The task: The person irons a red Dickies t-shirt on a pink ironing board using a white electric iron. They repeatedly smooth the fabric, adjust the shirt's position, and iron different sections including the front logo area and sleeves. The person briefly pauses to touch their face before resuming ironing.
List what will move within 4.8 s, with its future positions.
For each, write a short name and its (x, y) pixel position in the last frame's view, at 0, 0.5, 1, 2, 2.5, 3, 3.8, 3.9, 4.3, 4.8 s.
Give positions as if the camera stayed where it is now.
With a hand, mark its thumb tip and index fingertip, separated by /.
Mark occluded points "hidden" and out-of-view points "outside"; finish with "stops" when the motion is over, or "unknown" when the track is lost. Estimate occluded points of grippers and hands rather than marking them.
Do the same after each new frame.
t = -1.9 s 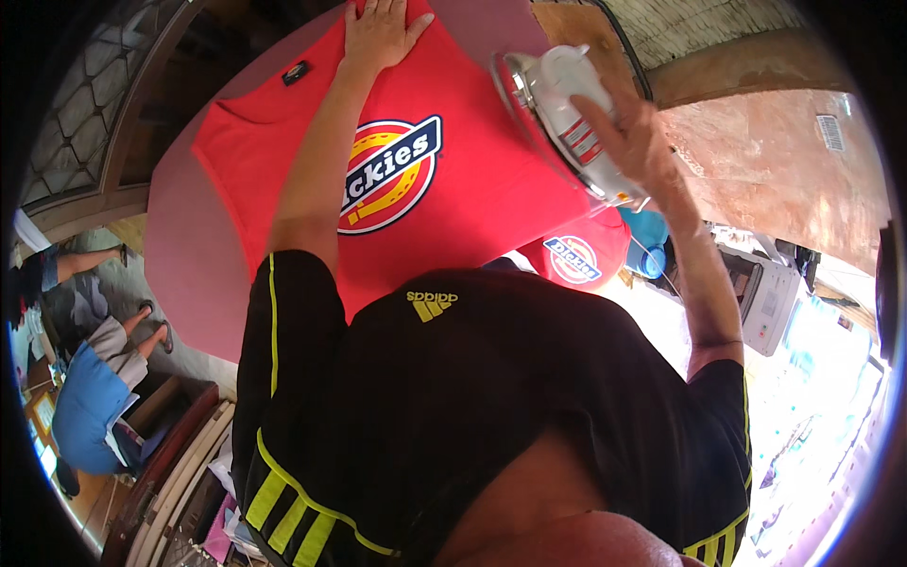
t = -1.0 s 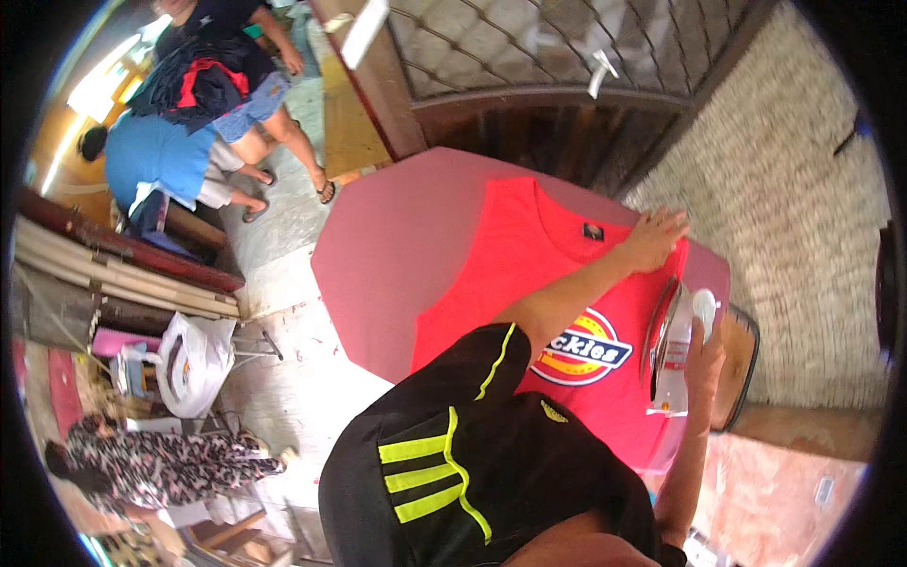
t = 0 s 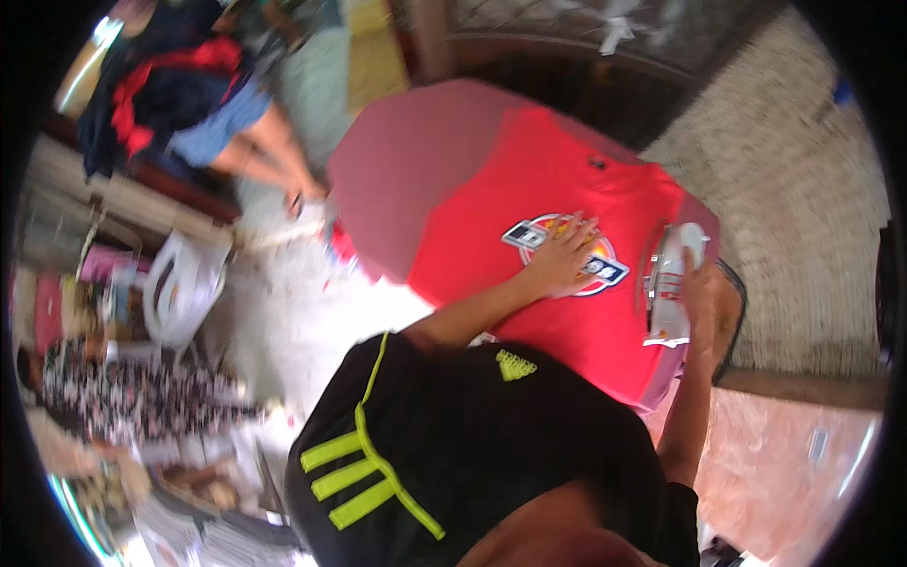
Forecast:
white electric iron: (670, 283) (723, 365) (719, 329) stops
left hand: (599, 280)/(602, 232) (587, 271)/(592, 227) (591, 277)/(594, 234) (458, 264)/(456, 249) (458, 266)/(455, 251) (449, 258)/(447, 247) (339, 209)/(345, 206) (332, 202)/(337, 200) (376, 193)/(366, 180) (388, 174)/(374, 159)
right hand: (689, 257)/(706, 266) (745, 331)/(734, 347) (743, 297)/(734, 313) (624, 279)/(650, 269) (626, 283)/(651, 273) (615, 278)/(640, 266) (527, 223)/(543, 196) (470, 209)/(479, 177) (411, 187)/(432, 163) unknown

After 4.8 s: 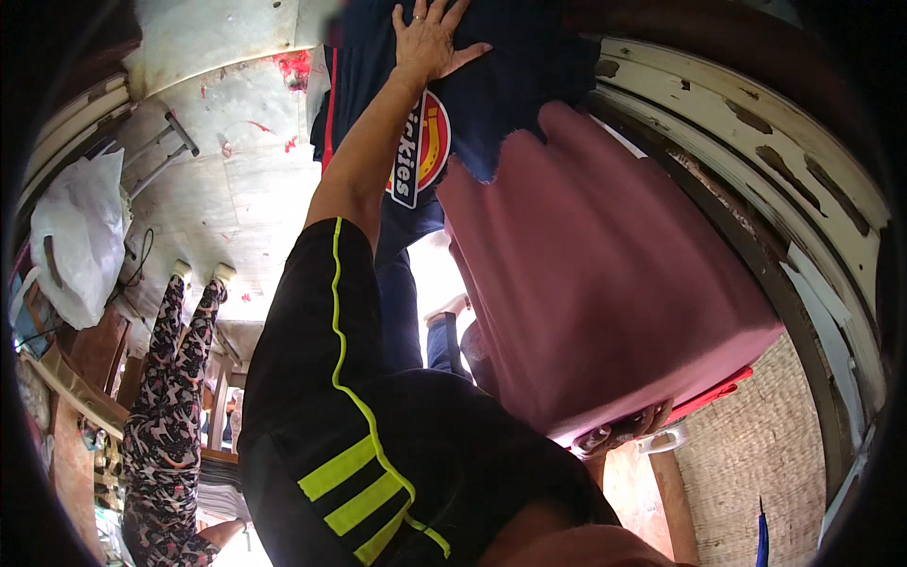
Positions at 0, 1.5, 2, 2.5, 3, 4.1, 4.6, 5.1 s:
pile of navy and red shirts: (432, 106) (421, 132) (407, 141) (419, 131) (422, 136) (411, 135) (411, 140) (423, 135)
left hand: (488, 48)/outside (408, 190)/(363, 176) (418, 203)/(388, 186) (399, 199)/(346, 184) (417, 198)/(382, 193) (425, 193)/(393, 173) (428, 200)/(396, 180) (406, 194)/(366, 174)

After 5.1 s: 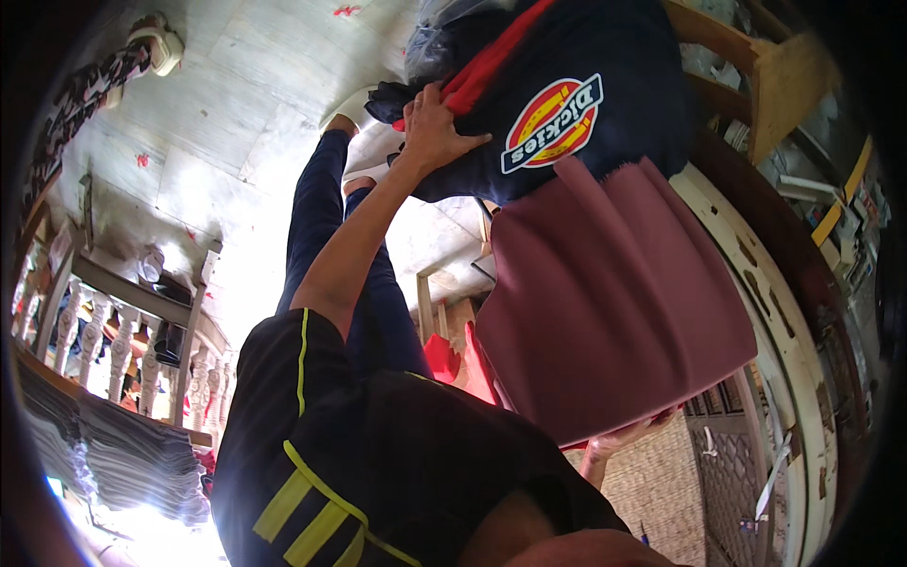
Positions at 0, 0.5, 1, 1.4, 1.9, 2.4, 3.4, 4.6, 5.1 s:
red Dickies tank top: (584, 435) (584, 435) (584, 435) (584, 435) (557, 419) (561, 431) (568, 445) (567, 436) (567, 436)
pile of navy and red shirts: (546, 106) (568, 112) (584, 101) stops
left hand: (487, 138)/(456, 91) (518, 133)/(507, 62) (665, 397)/(703, 401) (650, 395)/(672, 394) (679, 387)/(684, 377) (676, 391)/(680, 382) (601, 411)/(610, 393) (537, 421)/(574, 417) (535, 426)/(570, 417)
right hand: (606, 417)/(660, 410) (631, 400)/(656, 392) (628, 380)/(661, 388) (617, 426)/(629, 426) (639, 404)/(649, 408) (653, 398)/(663, 401) (607, 409)/(627, 412) (534, 423)/(545, 430) (530, 426)/(542, 431)

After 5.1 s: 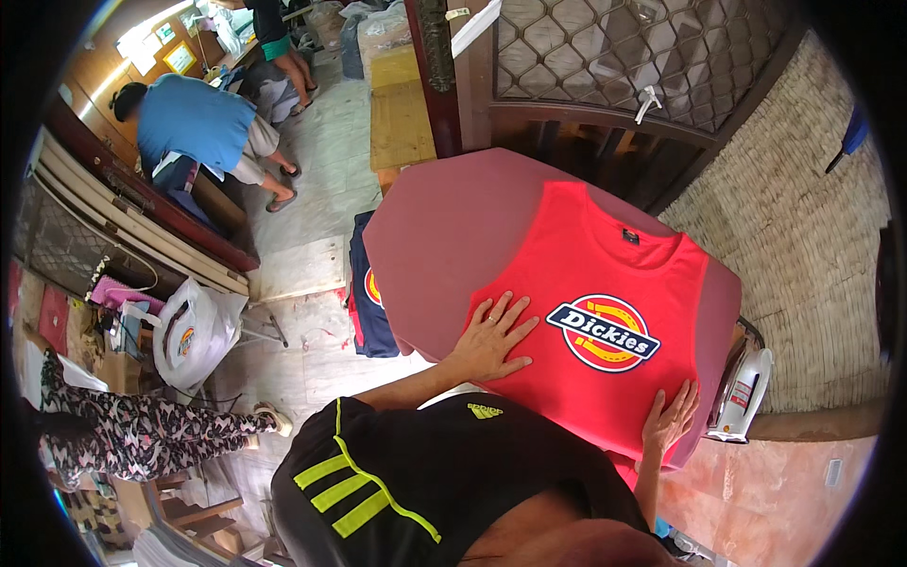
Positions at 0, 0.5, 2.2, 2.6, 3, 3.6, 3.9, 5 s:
left hand: (529, 360)/(534, 318) (530, 360)/(535, 317) (521, 359)/(529, 318) (607, 398)/(647, 382) (644, 477)/(698, 540) (659, 482)/(652, 488) (664, 524)/(667, 533) unknown

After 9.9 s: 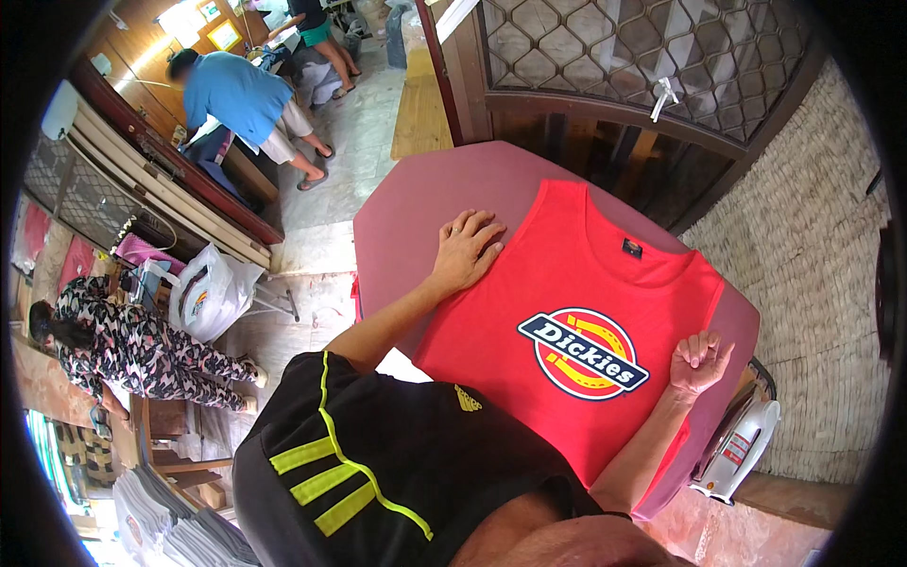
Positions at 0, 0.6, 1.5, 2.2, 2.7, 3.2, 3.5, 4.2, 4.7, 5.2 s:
right hand: (734, 342)/(714, 343) (732, 341)/(713, 344) (731, 341)/(711, 344) (731, 339)/(711, 343) (725, 333)/(706, 339) (727, 325)/(709, 333) (726, 321)/(709, 328) (726, 319)/(708, 328) (725, 321)/(708, 329) (724, 326)/(706, 335)

